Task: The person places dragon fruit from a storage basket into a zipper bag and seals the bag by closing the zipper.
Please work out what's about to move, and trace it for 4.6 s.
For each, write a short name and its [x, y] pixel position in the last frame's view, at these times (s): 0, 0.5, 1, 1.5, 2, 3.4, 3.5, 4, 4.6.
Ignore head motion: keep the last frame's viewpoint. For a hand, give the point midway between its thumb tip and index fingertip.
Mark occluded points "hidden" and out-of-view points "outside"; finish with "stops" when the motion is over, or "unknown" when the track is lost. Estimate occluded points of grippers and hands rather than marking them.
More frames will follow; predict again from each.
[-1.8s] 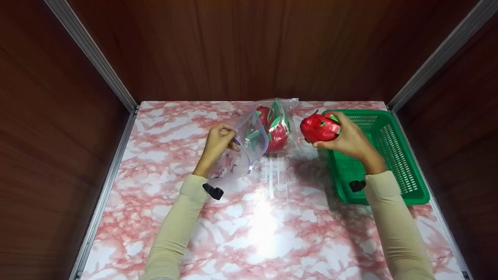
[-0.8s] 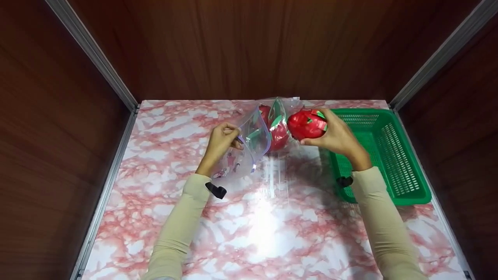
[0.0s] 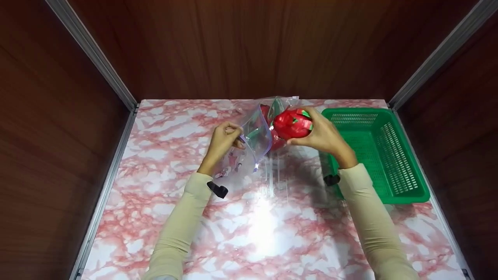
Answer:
red dragon fruit: [293, 124] [286, 127] [279, 129] [272, 134] [269, 137] [262, 142] [261, 143] [259, 148] [256, 154]
cartoon-printed bag with purple zipper: [244, 151] [245, 152] [245, 154] [243, 155] [242, 157] [239, 157] stops
left hand: [246, 127] [249, 129] [250, 130] [251, 130] [251, 131] [253, 130] stops
right hand: [296, 124] [289, 126] [283, 129] [278, 133] [274, 137] [266, 142] [265, 143] [263, 147] [263, 149]

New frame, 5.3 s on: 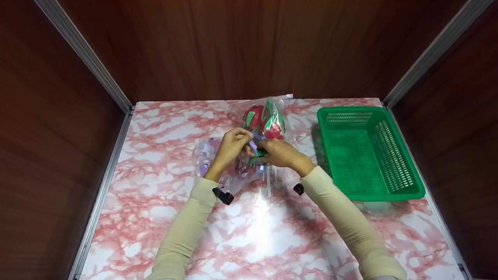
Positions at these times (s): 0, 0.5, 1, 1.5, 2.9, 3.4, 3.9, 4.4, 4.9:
left hand: [256, 133] [254, 132] [253, 133] [253, 133] [255, 123] [261, 122] [265, 130] [263, 133] [259, 132]
right hand: [264, 154] [262, 151] [273, 147] [275, 161] [266, 174] [266, 174] [268, 175] [269, 175] [271, 173]

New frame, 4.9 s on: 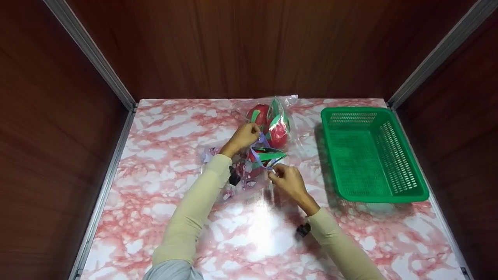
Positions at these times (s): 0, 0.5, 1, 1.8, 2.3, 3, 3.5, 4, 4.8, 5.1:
red dragon fruit: [255, 163] [254, 164] [254, 167] [254, 166] [256, 164] [265, 158] stops
cartoon-printed bag with purple zipper: [246, 166] [249, 167] [252, 166] [256, 162] [258, 157] [264, 147] stops
left hand: [263, 131] [258, 128] [251, 124] [239, 118] [233, 115] [226, 111] [225, 114] [225, 115] [267, 96] [294, 98]
right hand: [275, 172] [282, 165] [289, 160] [298, 147] [301, 135] [310, 123] stops

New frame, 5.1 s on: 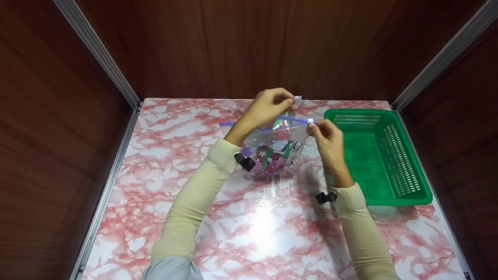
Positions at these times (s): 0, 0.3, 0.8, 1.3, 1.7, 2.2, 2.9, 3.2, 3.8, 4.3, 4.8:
left hand: [298, 99] [312, 104] [318, 113] [316, 119] [314, 118] [313, 119] [309, 119] [305, 119] [298, 120] [293, 120] [287, 120]

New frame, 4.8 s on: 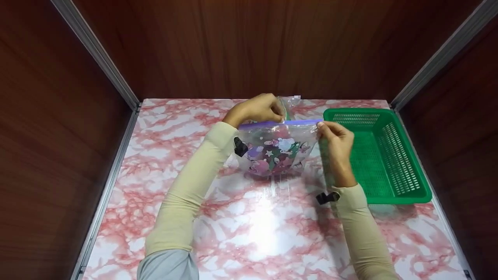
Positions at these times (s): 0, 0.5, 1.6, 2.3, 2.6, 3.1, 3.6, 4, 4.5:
left hand: [287, 119] [281, 119] [270, 119] [264, 118] [261, 118] [258, 119] [253, 119] [249, 119] [247, 119]
right hand: [322, 120] [326, 121] [328, 120] [330, 121] [330, 120] [332, 121] stops

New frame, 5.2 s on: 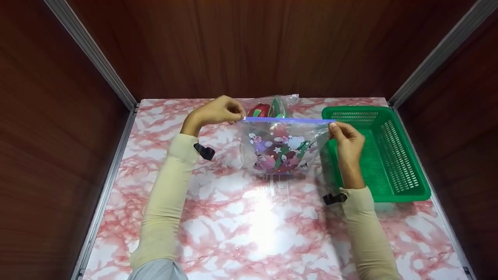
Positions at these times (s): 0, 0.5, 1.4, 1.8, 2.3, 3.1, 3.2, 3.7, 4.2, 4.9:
red dragon fruit: hidden [283, 158] [282, 159] [283, 158] [282, 158] [280, 161] [280, 160] [278, 157] [273, 158] [270, 150]
cartoon-printed bag with purple zipper: hidden [284, 146] [285, 150] [286, 148] [285, 148] [281, 154] [280, 154] [279, 149] [275, 146] [272, 142]

